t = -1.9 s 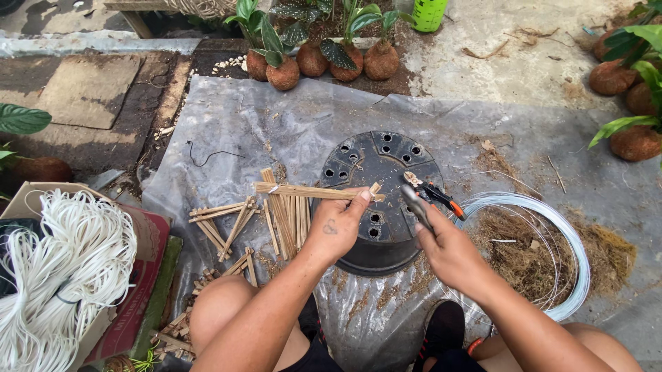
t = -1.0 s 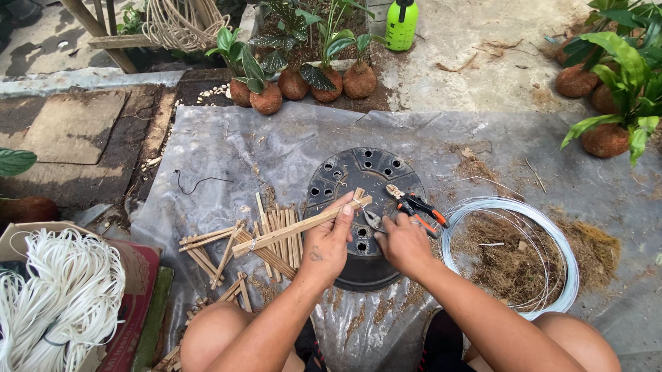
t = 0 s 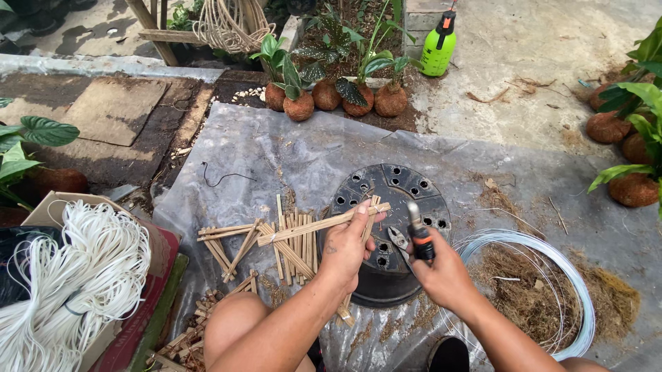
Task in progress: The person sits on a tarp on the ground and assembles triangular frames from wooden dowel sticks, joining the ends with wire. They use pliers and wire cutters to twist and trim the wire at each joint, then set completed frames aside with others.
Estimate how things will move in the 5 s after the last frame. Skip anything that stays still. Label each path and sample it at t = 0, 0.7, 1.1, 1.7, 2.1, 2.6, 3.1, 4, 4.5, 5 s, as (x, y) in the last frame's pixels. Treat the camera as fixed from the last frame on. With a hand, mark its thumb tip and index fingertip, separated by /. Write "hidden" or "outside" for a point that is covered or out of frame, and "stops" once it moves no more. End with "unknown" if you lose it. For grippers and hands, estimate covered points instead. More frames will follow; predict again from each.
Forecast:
triangular wooden stick frame: (329, 248) (327, 251) (328, 251) (329, 252) (328, 250) (328, 247) (325, 248) (339, 261) (352, 258) (360, 258)
orange and black wire cutters: (420, 236) (411, 238) (407, 240) (406, 243) (408, 240) (413, 243) (412, 247) (409, 253) (410, 246) (413, 243)
left hand: (363, 207)/(376, 203) (368, 213)/(377, 205) (370, 214)/(378, 207) (374, 218)/(380, 208) (376, 217)/(383, 208) (379, 219)/(387, 214) (377, 221)/(388, 220) (383, 228)/(381, 214) (392, 223)/(386, 206) (397, 219)/(389, 205)
right hand: (415, 262)/(412, 242) (423, 267)/(428, 213) (419, 266)/(427, 214) (417, 272)/(423, 220) (426, 271)/(423, 214) (434, 266)/(428, 217) (437, 271)/(423, 222) (410, 285)/(418, 230) (407, 270)/(421, 221) (397, 265)/(403, 252)

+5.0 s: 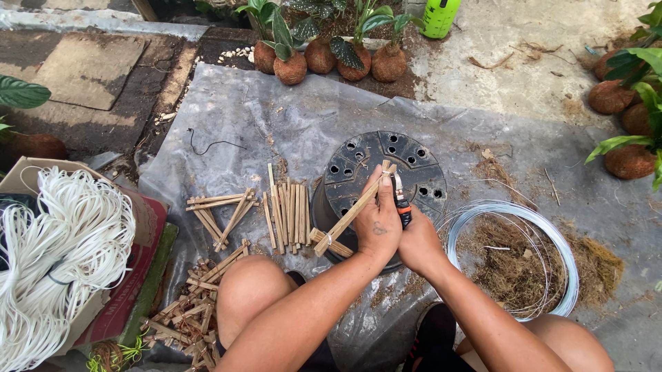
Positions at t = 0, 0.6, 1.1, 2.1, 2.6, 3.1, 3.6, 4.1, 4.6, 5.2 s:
triangular wooden stick frame: (350, 217) (347, 204) (340, 202) (342, 200) (325, 209) (330, 218) (331, 222) (332, 221) (328, 213) (323, 216)
orange and black wire cutters: (401, 204) (396, 193) (399, 192) (394, 192) (405, 201) (415, 209) (403, 207) (426, 202) (449, 226) (398, 215)
left hand: (386, 179)/(379, 166) (380, 172)/(374, 161) (379, 168)/(378, 162) (379, 170)/(373, 159) (367, 171)/(384, 183) (369, 175)/(385, 187) (370, 183)/(383, 196) (372, 181)/(391, 193) (370, 176)/(391, 188) (363, 174)/(385, 186)
right hand: (385, 225)/(392, 213) (378, 214)/(386, 204) (401, 215)/(415, 175) (380, 209)/(387, 199) (397, 222)/(411, 190) (404, 222)/(427, 188) (401, 229)/(419, 195) (418, 222)/(439, 188) (455, 255)/(437, 221) (413, 248)/(413, 227)

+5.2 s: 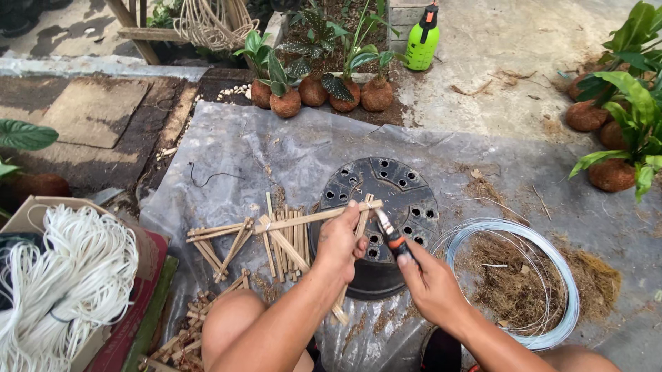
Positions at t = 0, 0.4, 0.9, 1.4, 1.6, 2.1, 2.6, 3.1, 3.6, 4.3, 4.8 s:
triangular wooden stick frame: (321, 242) (324, 249) (324, 242) (323, 242) (340, 222) (373, 248) (390, 225) (267, 80) (192, 221) (186, 211) (194, 215)
orange and black wire cutters: (393, 238) (402, 233) (420, 249) (409, 238) (440, 200) (423, 216) (415, 208) stops
left hand: (356, 200)/(377, 210) (364, 206)/(381, 218) (362, 203)/(383, 214) (369, 212)/(388, 223) (391, 221)/(396, 234) (419, 308)/(397, 301) (386, 295)/(379, 286) (294, 163)/(289, 131) (204, 215)/(201, 208) (200, 198)/(201, 193) (218, 205)/(212, 204)
right hand: (408, 268)/(407, 248) (413, 254)/(406, 237) (424, 265)/(423, 232) (418, 258)/(409, 236) (440, 223)/(449, 206) (408, 226)/(420, 201) (434, 205)/(425, 201) (484, 183)/(468, 171) (443, 197)/(428, 198) (400, 242)/(390, 229) (399, 268)/(393, 251)

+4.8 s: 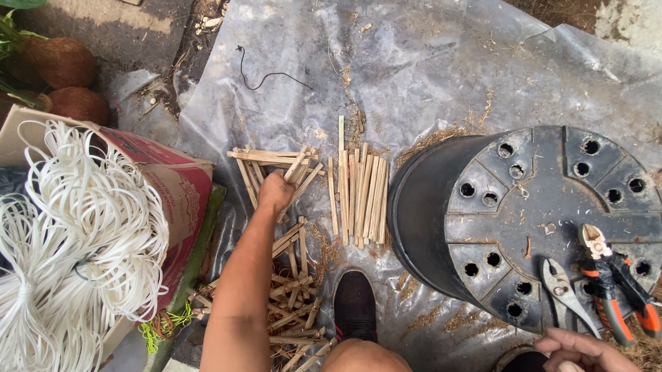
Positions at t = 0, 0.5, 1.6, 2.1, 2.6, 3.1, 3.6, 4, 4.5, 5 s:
triangular wooden stick frame: (269, 174) (267, 174) (268, 183) (262, 190) stops
wooden stick: hidden hidden hidden hidden hidden hidden (362, 197) (532, 280) (618, 342) (618, 342)
wooden stick: hidden hidden hidden hidden hidden hidden (355, 199) (517, 290) (549, 353) outside
wooden stick: hidden hidden hidden hidden hidden hidden (365, 186) (570, 276) (580, 337) outside
left hand: (302, 178)/(293, 172) (307, 178)/(299, 167) (301, 190)/(288, 177) (325, 183)/(308, 168) (355, 194)/(334, 192) (355, 198)/(349, 197) (375, 222)/(376, 212) (547, 325)/(541, 297) (613, 362)/(600, 342) outside
right hand: (544, 344)/(536, 310) (540, 348)/(535, 318) (523, 357)/(516, 322) (526, 354)/(520, 324) (518, 359)/(513, 330) (511, 361)/(508, 334) outside/(522, 345) outside outside outside

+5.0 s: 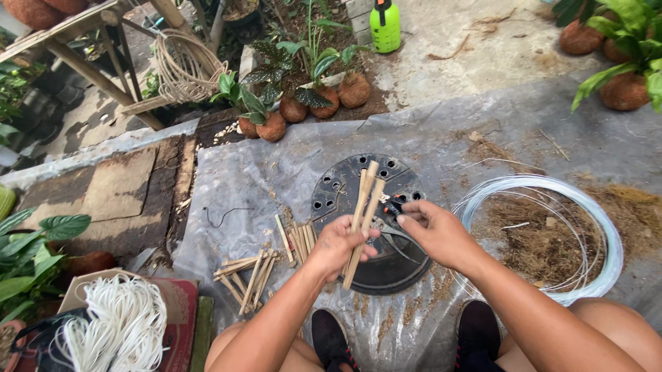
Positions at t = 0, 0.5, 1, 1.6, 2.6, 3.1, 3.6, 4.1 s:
wooden stick: (358, 219) (375, 268) (347, 241) (312, 249) (338, 271) (340, 262) (338, 261) (331, 269)
wooden stick: (364, 234) (456, 190) (397, 247) (411, 255) (421, 241) (393, 264) (389, 267) (374, 266)
left hand: (370, 231)/(372, 223) (377, 272)/(381, 249) (349, 241)/(357, 231) (295, 214)/(308, 216) (356, 244)/(363, 238) (357, 240)/(364, 243) (358, 242)/(363, 235) (354, 252)/(361, 256)
right hand: (400, 218)/(403, 206) (484, 142)/(470, 139) (389, 229)/(377, 213) (395, 221)/(391, 227) (403, 219)/(389, 212) (379, 248)/(372, 239) (374, 252)/(366, 237) (369, 264)/(360, 249)

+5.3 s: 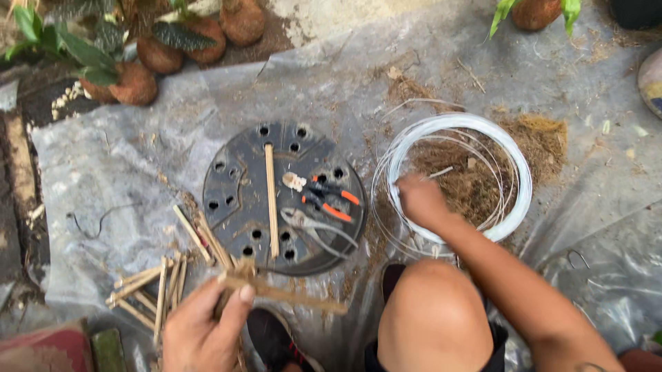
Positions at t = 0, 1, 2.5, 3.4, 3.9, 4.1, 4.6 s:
wooden stick: (219, 305) (252, 288) (263, 316) (277, 331) (284, 333) (287, 334) (291, 334)
wooden stick: (287, 295) (322, 309) (328, 340) (342, 360) (338, 361) (340, 362) (344, 367)
thin piece of silver wire: (398, 188) (401, 154) (306, 281) (318, 300) (321, 304) (324, 304) (328, 302)
left hand: (247, 292)/(242, 271) (280, 270)/(287, 268) (296, 301)/(303, 308) (312, 319)/(310, 325) (315, 319)/(316, 324) (317, 320)/(319, 326) (322, 319)/(325, 326)
right hand: (398, 191)/(387, 179) (418, 163)/(398, 147) (317, 278)/(328, 280) (329, 299)/(339, 304) (335, 305)/(336, 304) (337, 306)/(341, 304) (339, 303)/(342, 304)

